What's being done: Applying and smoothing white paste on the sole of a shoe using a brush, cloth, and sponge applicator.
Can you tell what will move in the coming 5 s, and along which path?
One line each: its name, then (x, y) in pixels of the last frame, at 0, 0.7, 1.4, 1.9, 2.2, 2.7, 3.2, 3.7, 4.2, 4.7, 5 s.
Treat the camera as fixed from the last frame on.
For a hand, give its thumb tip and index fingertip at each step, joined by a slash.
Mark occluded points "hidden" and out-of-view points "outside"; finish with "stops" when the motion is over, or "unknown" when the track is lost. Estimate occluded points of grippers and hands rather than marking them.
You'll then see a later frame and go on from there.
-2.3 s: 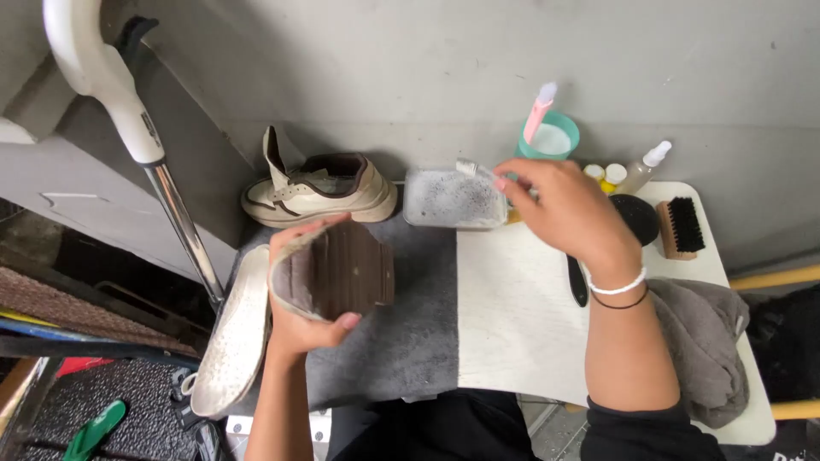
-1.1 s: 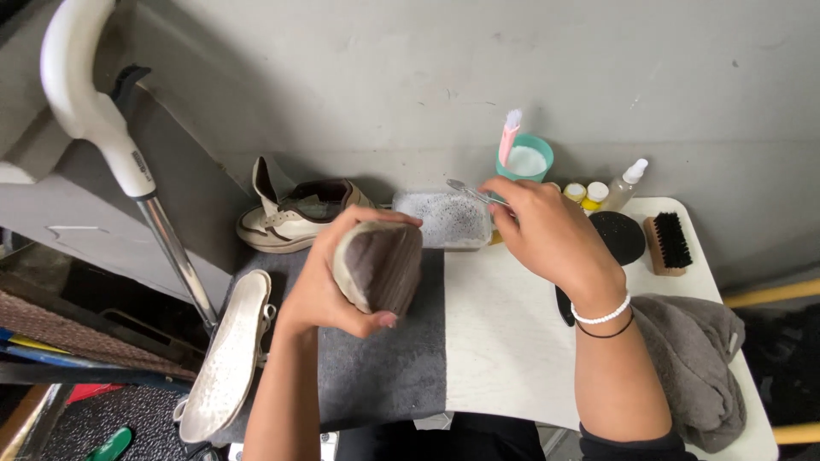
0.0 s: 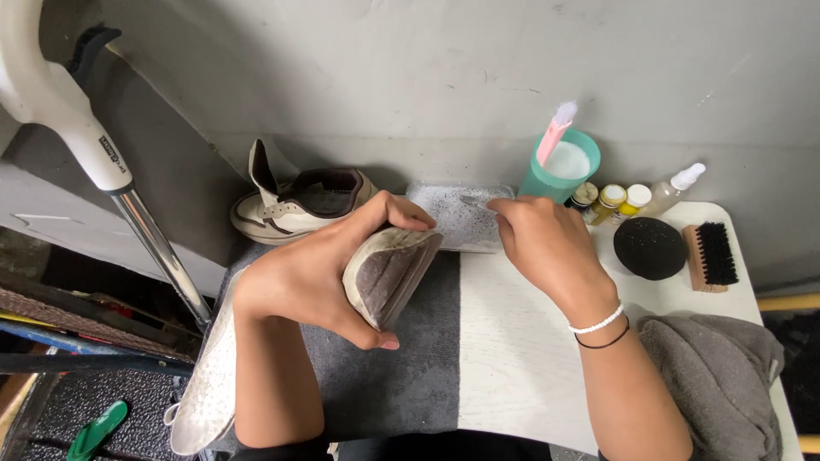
white sneaker with brown sole: (391, 275) (384, 273) (377, 260) stops
clear gray toothbrush: (489, 206) (495, 211) (517, 179) (440, 256) (425, 260) (418, 282) (429, 254) (422, 263) (419, 263) (433, 244) (412, 273)
left hand: (389, 351)/(418, 237) (384, 350)/(412, 234) (379, 337)/(390, 226) (382, 329)/(397, 220) (382, 329)/(393, 219) (383, 332)/(391, 224) (381, 326)/(392, 218) (378, 329)/(390, 222) (377, 332)/(386, 222) (383, 327)/(397, 216) (377, 330)/(385, 220)
right hand: (513, 220)/(493, 214) (517, 224)/(504, 230) (526, 193)/(511, 175) (469, 276)/(448, 249) (455, 277)/(432, 251) (447, 295)/(423, 275) (455, 271)/(435, 245) (453, 282)/(429, 258) (446, 282)/(423, 258) (458, 263)/(436, 240) (438, 289)/(415, 265)

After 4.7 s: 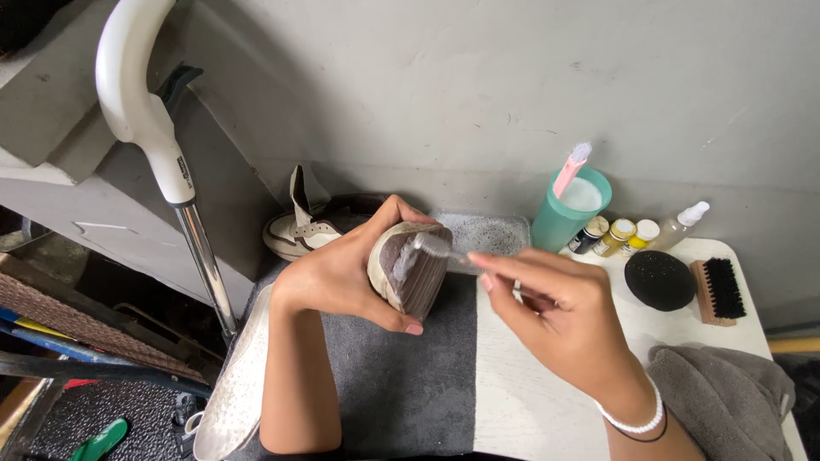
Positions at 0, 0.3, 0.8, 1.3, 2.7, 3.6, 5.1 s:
clear gray toothbrush: (466, 259) (447, 283) (454, 269) (456, 265) (454, 265) (444, 289) (450, 269)
left hand: (417, 334)/(431, 234) (412, 336)/(420, 238) (414, 331)/(420, 237) (413, 334)/(421, 234) (413, 327)/(417, 232) stops
right hand: (489, 277)/(470, 255) (470, 300)/(452, 276) (477, 289)/(460, 264) (477, 283)/(461, 257) (471, 281)/(457, 259) (461, 296)/(441, 281) (468, 284)/(453, 262)

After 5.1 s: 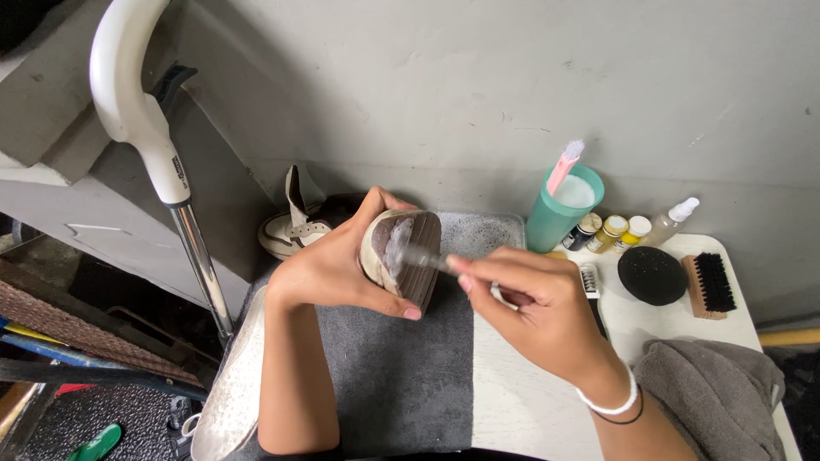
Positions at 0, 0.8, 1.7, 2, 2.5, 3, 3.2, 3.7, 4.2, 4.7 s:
clear gray toothbrush: (447, 265) (464, 255) (456, 268) (453, 270) (451, 272) (460, 261) (463, 253) (465, 248) (453, 265) (449, 274)
right hand: (464, 280)/(449, 258) (482, 270)/(467, 253) (474, 284)/(461, 274) (472, 284)/(460, 277) (468, 287)/(456, 275) (472, 277)/(463, 280) (482, 267)/(468, 249) (482, 263)/(470, 245) (468, 282)/(456, 272) (467, 287)/(456, 280)

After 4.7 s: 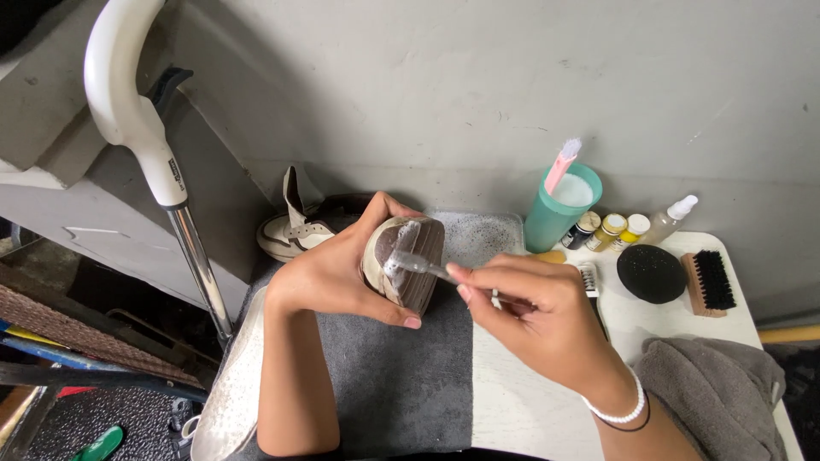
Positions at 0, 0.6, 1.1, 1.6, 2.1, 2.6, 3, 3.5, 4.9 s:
clear gray toothbrush: (446, 274) (449, 267) (448, 273) (452, 268) (457, 256) (459, 257) (445, 275) (450, 264) (446, 278)
right hand: (464, 287)/(453, 280) (465, 283)/(449, 272) (463, 286)/(458, 288) (469, 284)/(452, 261) (472, 277)/(457, 251) (475, 275)/(458, 254) (464, 291)/(450, 275) (467, 282)/(453, 263) (462, 294)/(445, 278)

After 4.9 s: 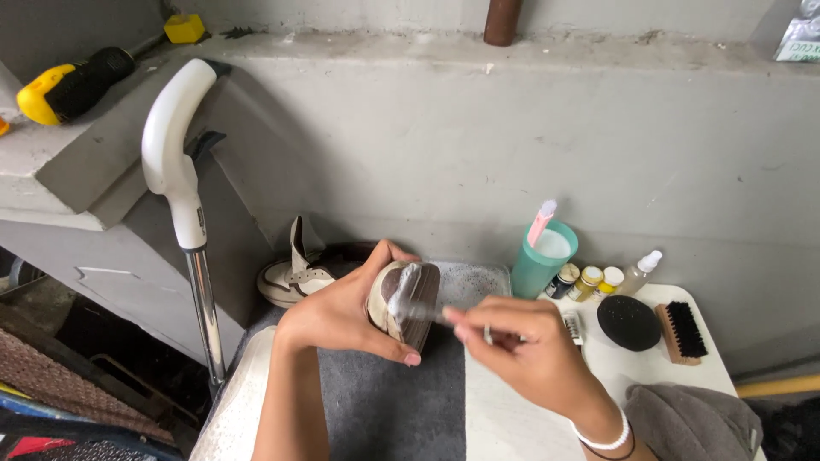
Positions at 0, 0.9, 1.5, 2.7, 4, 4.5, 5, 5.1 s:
white sneaker with brown sole: (404, 306) (421, 308) (434, 312) stops
clear gray toothbrush: (443, 316) (464, 310) (483, 311) (488, 300) (483, 305) (478, 310) (475, 310) (483, 297)
left hand: (415, 363)/(411, 276) (434, 374)/(429, 284) (446, 377)/(443, 286) (447, 377)/(447, 287) (446, 373)/(443, 283) stops
right hand: (457, 331)/(443, 316) (485, 326)/(468, 307) (502, 327)/(486, 307) (504, 317)/(492, 302) (495, 323)/(483, 309) (497, 327)/(484, 310) (494, 326)/(479, 310) (500, 316)/(490, 301)

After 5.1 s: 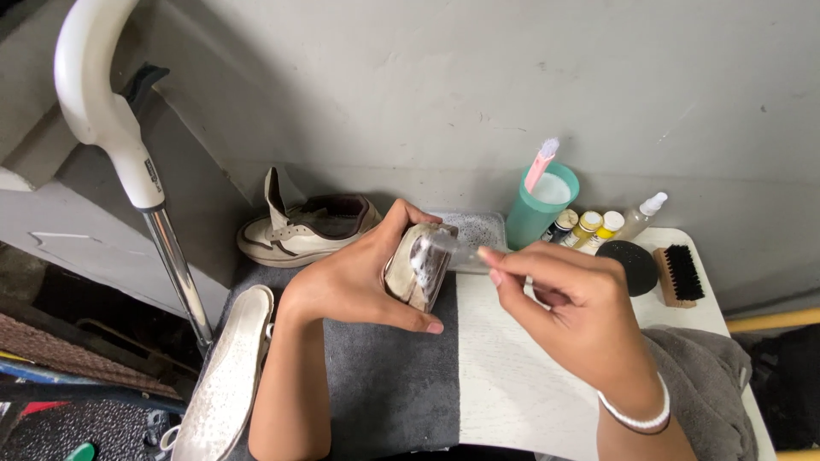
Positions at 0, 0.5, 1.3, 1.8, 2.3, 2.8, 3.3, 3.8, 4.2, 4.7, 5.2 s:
white sneaker with brown sole: (420, 266) (412, 264) (395, 262) (391, 261) (388, 260) (386, 261) (385, 258) (385, 258) (385, 259) (387, 260) (393, 262)
clear gray toothbrush: (477, 254) (462, 272) (461, 250) (442, 273) (445, 259) (448, 248) (427, 289) (445, 242) (447, 238) (441, 254) (440, 262)
left hand: (436, 332)/(430, 237) (428, 331)/(421, 237) (407, 323)/(407, 231) (400, 323)/(401, 230) (398, 321)/(398, 228) (395, 320)/(398, 227) (395, 317)/(396, 228) (394, 317)/(395, 226) (394, 318)/(395, 227) (398, 319)/(398, 226) (403, 324)/(403, 228)
right hand: (496, 274)/(484, 257) (484, 288)/(466, 270) (477, 268)/(463, 252) (459, 289)/(442, 278) (462, 277)/(446, 258) (460, 270)/(447, 258) (441, 300)/(425, 285) (458, 261)/(446, 245) (460, 258)/(447, 240) (455, 272)/(442, 253) (455, 277)/(444, 261)

